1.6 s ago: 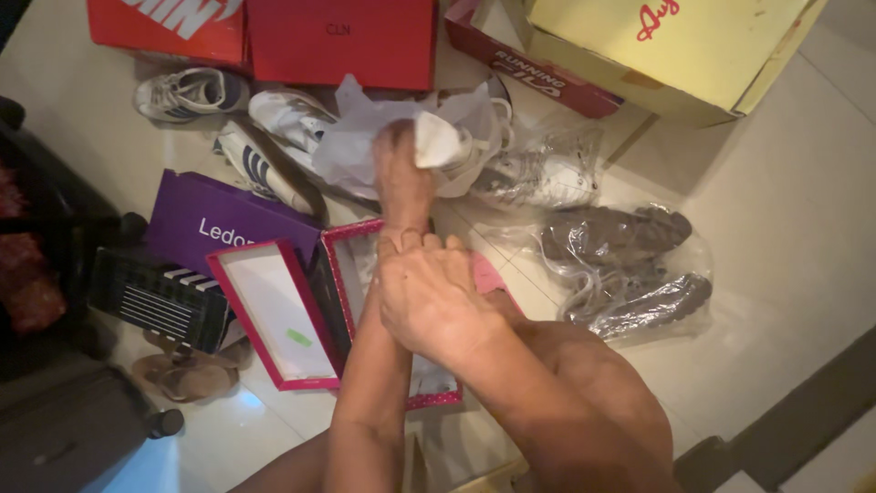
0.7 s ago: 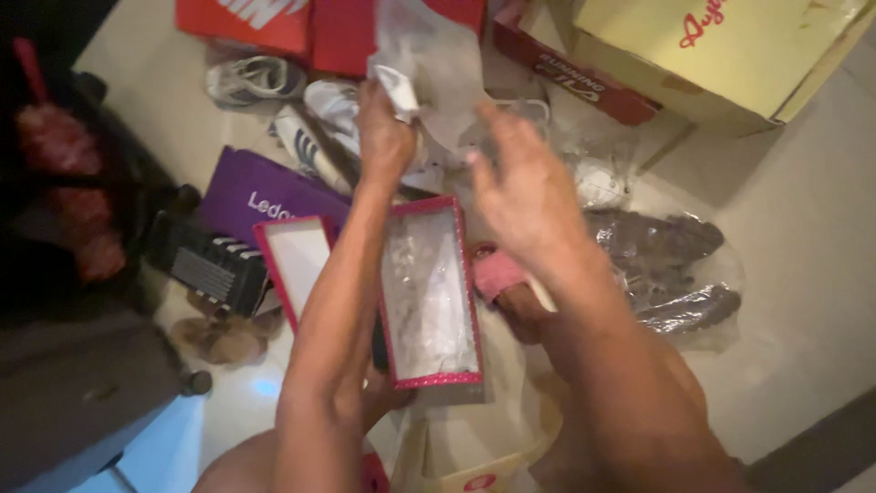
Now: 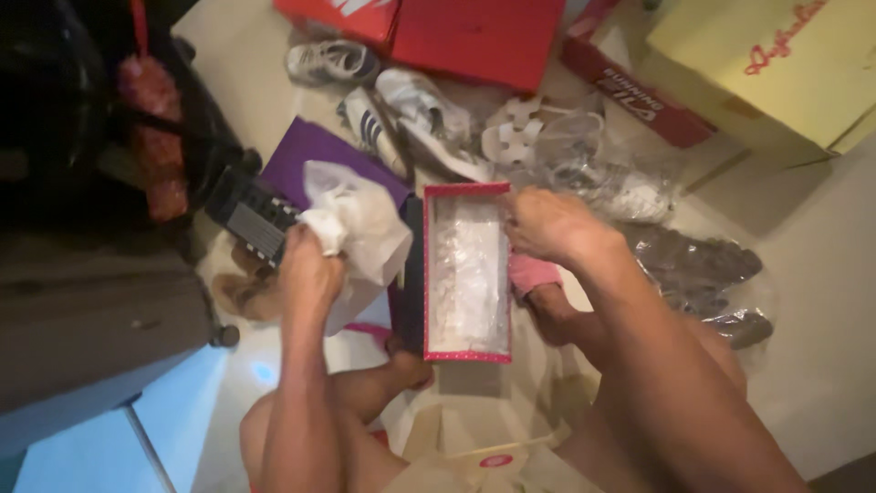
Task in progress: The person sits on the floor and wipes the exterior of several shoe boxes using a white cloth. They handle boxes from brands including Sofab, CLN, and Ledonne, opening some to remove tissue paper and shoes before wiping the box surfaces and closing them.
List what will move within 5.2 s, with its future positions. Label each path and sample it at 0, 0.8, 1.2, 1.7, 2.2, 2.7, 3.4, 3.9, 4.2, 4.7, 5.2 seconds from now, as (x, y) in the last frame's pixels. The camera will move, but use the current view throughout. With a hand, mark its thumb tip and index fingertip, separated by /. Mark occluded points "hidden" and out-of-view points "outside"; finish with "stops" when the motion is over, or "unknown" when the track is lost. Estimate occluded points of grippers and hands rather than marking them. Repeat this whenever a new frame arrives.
white wiping cloth: (323, 229) (320, 249) (345, 243) (365, 210) (373, 169) (423, 143) (526, 157) (527, 154) (514, 137) (496, 98) (524, 141)
white tissue paper: (361, 230) (355, 284) (369, 269) (322, 253) (320, 244) stops
clear plastic bag: (554, 144) (543, 167) (545, 163) (511, 143) (533, 167) (541, 163) (554, 180) (554, 177) (554, 183) (531, 186) (554, 187)
pair of white sandals: (537, 134) (537, 134) (537, 134) (537, 134) (537, 134) (537, 134) (524, 135) (518, 128) (508, 105) (506, 86) (518, 118)
left hand: (327, 250)/(321, 226) (337, 266)/(313, 263) (357, 258)/(339, 252) (357, 231)/(352, 212) (364, 185)/(368, 176) (405, 154)/(409, 145) (515, 145)/(515, 125) (515, 140)/(512, 133) (495, 129)/(499, 119) (471, 109)/(476, 98) (506, 141)/(514, 121)
right hand: (516, 221)/(518, 210) (549, 189)/(544, 165) (559, 190)/(545, 149) (526, 133)/(519, 93) (530, 184)/(528, 164) (526, 190)/(527, 169) (538, 202)/(543, 189) (540, 202)/(544, 187) (541, 209)/(546, 204) (543, 208)/(544, 194) (543, 205)/(545, 194)

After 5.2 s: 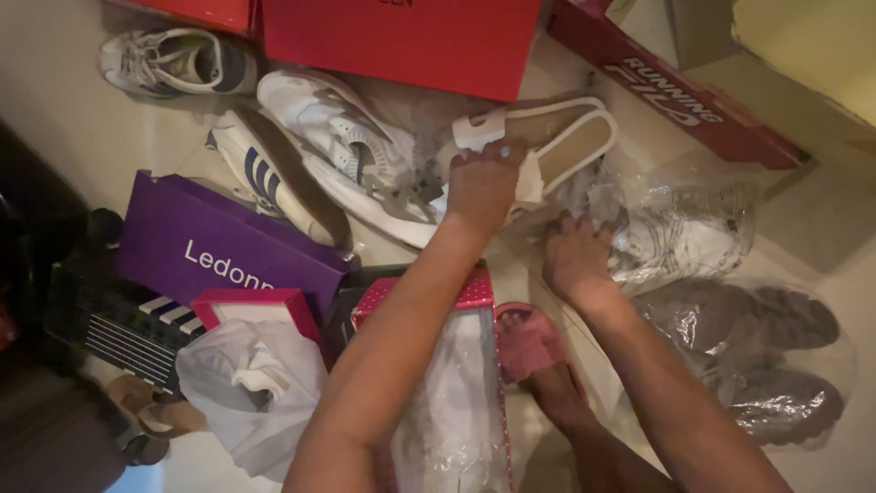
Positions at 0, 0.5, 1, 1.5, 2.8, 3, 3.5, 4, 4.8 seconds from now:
white wiping cloth: (528, 179) (529, 179) (393, 421) (446, 373) (469, 356) (472, 351) (472, 341) (456, 330) (474, 335)
clear plastic bag: (561, 205) (560, 199) (572, 241) (482, 180) stops
pair of white sandals: (520, 153) (510, 151) (389, 426) (461, 413) (460, 407) (464, 396) (462, 394) (474, 366) (469, 388)
pink polka-dot shoe box: (441, 383) (441, 383) (441, 383) (441, 383) (441, 383) (441, 383) (441, 383) (441, 383) (467, 384)
left hand: (501, 179)/(511, 150) (496, 172)/(498, 145) (393, 440)/(355, 418) (471, 402)/(429, 365) (466, 386)/(448, 352) (463, 381)/(451, 349) (462, 366)/(451, 339) (456, 357)/(448, 334) (472, 363)/(457, 325)
right hand: (556, 256)/(556, 232) (556, 251)/(557, 227) (669, 388)/(647, 336) (477, 442)/(463, 406) (479, 407)/(467, 358) (482, 392)/(475, 350) (469, 405)/(479, 375) (499, 351)/(505, 298) (495, 380)/(485, 351)

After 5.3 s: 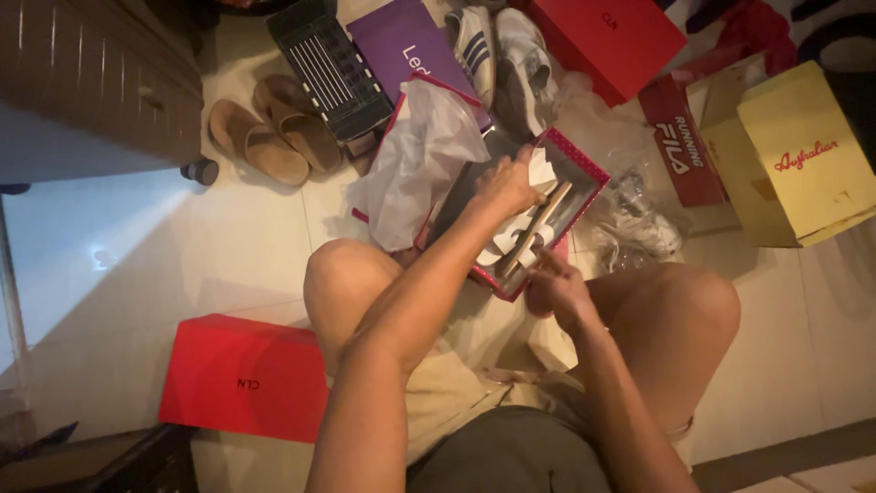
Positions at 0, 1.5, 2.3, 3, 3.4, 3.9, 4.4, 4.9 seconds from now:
white wiping cloth: (541, 170) (511, 230) (510, 180) (509, 161) (498, 154) (501, 158) (380, 108) (429, 186)
white tissue paper: (418, 160) (418, 160) (418, 160) (418, 160) (418, 160) (418, 160) (418, 160) (406, 142)
pair of white sandals: (527, 230) (511, 222) (493, 225) stops
pink polka-dot shoe box: (537, 215) (516, 217) (515, 217) (508, 216) (497, 208) stops
left hand: (545, 201)/(527, 146) (498, 250)/(494, 246) (505, 188)/(501, 179) (494, 159)/(501, 147) (487, 146)/(487, 145) (525, 159)/(513, 149) (386, 78)/(369, 76) (432, 173)/(423, 165)
right hand: (532, 271)/(537, 251) (505, 289)/(511, 260) (528, 269)/(539, 254) (489, 290)/(491, 277) (503, 285)/(510, 267) (500, 287)/(502, 265) (509, 267)/(513, 267) (516, 263)/(537, 234)

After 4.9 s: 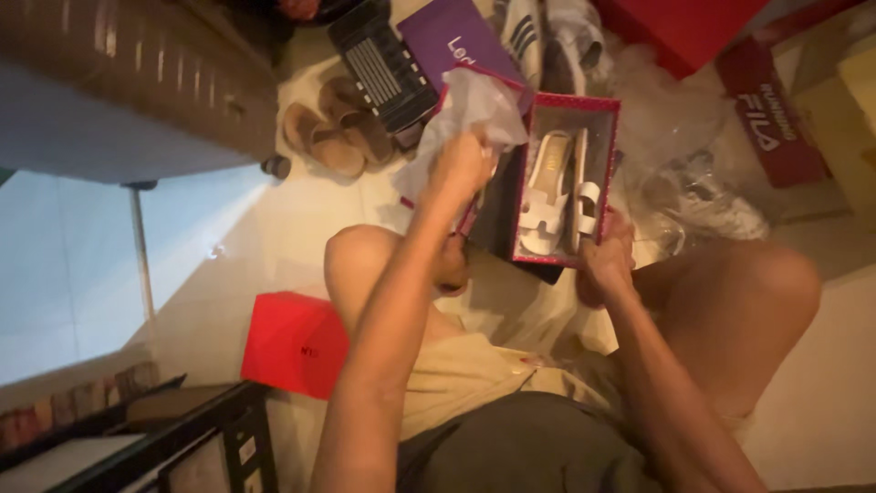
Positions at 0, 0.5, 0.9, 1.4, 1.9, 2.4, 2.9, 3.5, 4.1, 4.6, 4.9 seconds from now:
white wiping cloth: (490, 164) (477, 181) (468, 193) (485, 172) (615, 174) (588, 122) (464, 225) (477, 202) (496, 167) (516, 232) (507, 232)
white tissue paper: (468, 126) (471, 135) (466, 131) (494, 122) (640, 116) (704, 169) (709, 192) (663, 206) stops
pink polka-dot shoe box: (565, 181) (565, 185) (565, 185) (565, 185) (565, 185) (565, 185) (565, 185) (565, 185) (571, 196) (581, 213) (578, 215)
pink Sofab box lid: (472, 116) (472, 116) (472, 116) (472, 116) (472, 116) (472, 116) (462, 147) (460, 148) (542, 20) (596, 171) (590, 177)
left hand: (492, 151)/(484, 144) (476, 165)/(451, 129) (466, 164)/(462, 153) (477, 140)/(479, 131) (620, 188)/(636, 178) (551, 122)/(566, 101) (462, 198)/(455, 192) (462, 207)/(461, 207) (494, 134)/(494, 121) (533, 196)/(546, 198) (532, 187)/(527, 186)
right hand: (587, 239)/(609, 207) (623, 224)/(620, 190) (598, 225)/(590, 200) (592, 218)/(601, 174) (618, 187)/(657, 129) (787, 201)/(805, 179) (736, 202)/(740, 206) (611, 235)/(612, 216) (601, 225)/(608, 211) (634, 238)/(632, 228) (628, 237)/(627, 219)

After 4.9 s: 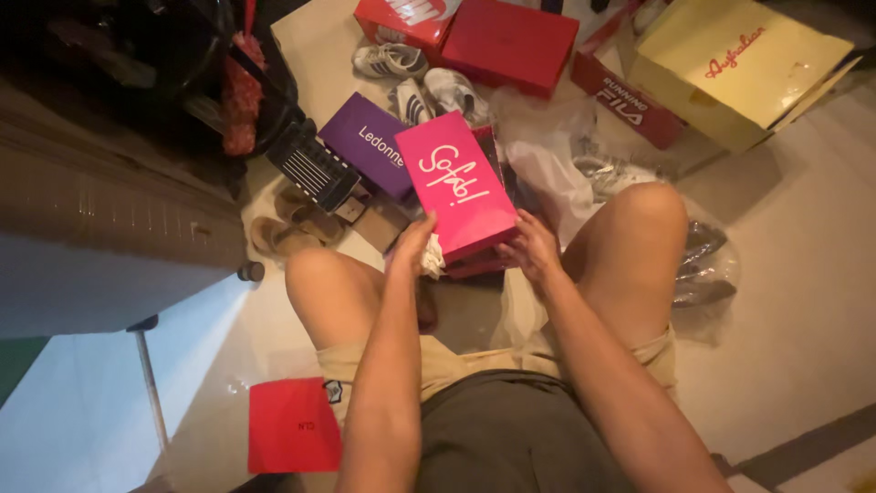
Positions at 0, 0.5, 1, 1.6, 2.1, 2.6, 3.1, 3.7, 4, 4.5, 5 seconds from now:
white wiping cloth: (431, 256) (432, 261) (440, 270) (460, 292) (461, 287) (475, 207) (419, 196) (416, 195) (462, 207) (441, 186) (440, 170)
pink polka-dot shoe box: (472, 219) (470, 216) (472, 201) (460, 214) (455, 234) (452, 233) (452, 230) stops
pink Sofab box lid: (457, 185) (470, 187) (478, 181) (460, 202) (454, 226) (450, 217) (450, 211) stops
left hand: (431, 212)/(434, 215) (440, 223)/(433, 221) (448, 228)/(445, 236) (454, 258)/(451, 274) (450, 260)/(445, 263) (480, 243)/(476, 213) (432, 213)/(432, 200) (445, 220)/(427, 196) (453, 246)/(460, 211) (463, 214)/(445, 185) (451, 189)/(450, 178)
right hand: (519, 220)/(518, 208) (515, 240)/(514, 236) (515, 243)/(513, 250) (517, 237)/(519, 237) (524, 238)/(533, 225) (516, 241)/(538, 223) (509, 226)/(513, 229) (507, 227)/(505, 230) stops

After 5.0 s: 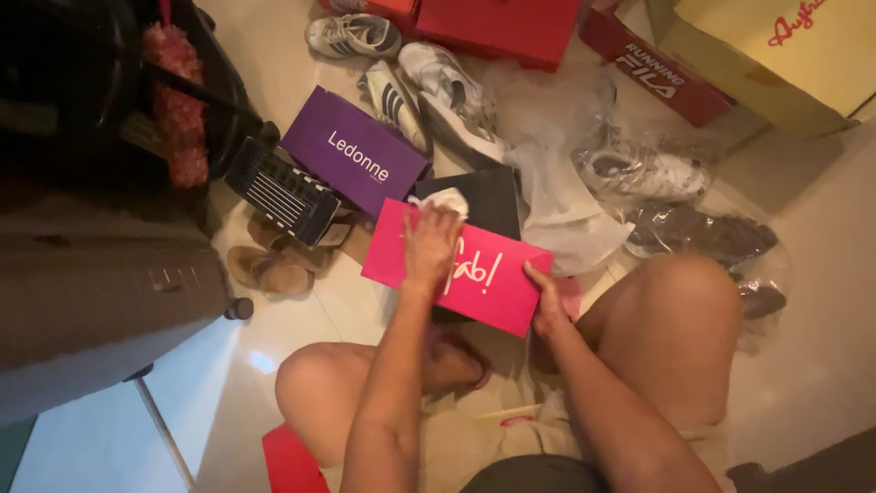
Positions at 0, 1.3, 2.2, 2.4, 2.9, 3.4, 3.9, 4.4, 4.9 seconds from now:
white wiping cloth: (443, 204) (226, 281) (373, 251) hidden hidden hidden hidden hidden hidden
pink polka-dot shoe box: (456, 271) (433, 347) (444, 342) (445, 341) (439, 327) (442, 332) (456, 334) (495, 351) (508, 331)
pink Sofab box lid: (456, 267) (432, 340) (443, 337) (444, 336) (438, 322) (442, 327) (456, 329) (495, 347) (509, 326)
left hand: (458, 228)/(457, 210) (242, 295)/(223, 262) (364, 250)/(362, 244) (432, 250)/(407, 252) (608, 238)/(563, 229) (543, 205)/(508, 211) (575, 236)/(543, 237) (624, 296)/(587, 282) (670, 261)/(619, 245)
right hand: (528, 265)/(518, 261) (577, 321)/(586, 228) (583, 314)/(578, 240) (590, 317)/(581, 244) (586, 303)/(582, 238) (589, 307)/(574, 243) (604, 316)/(586, 263) (640, 360)/(629, 305) (676, 345)/(664, 289)

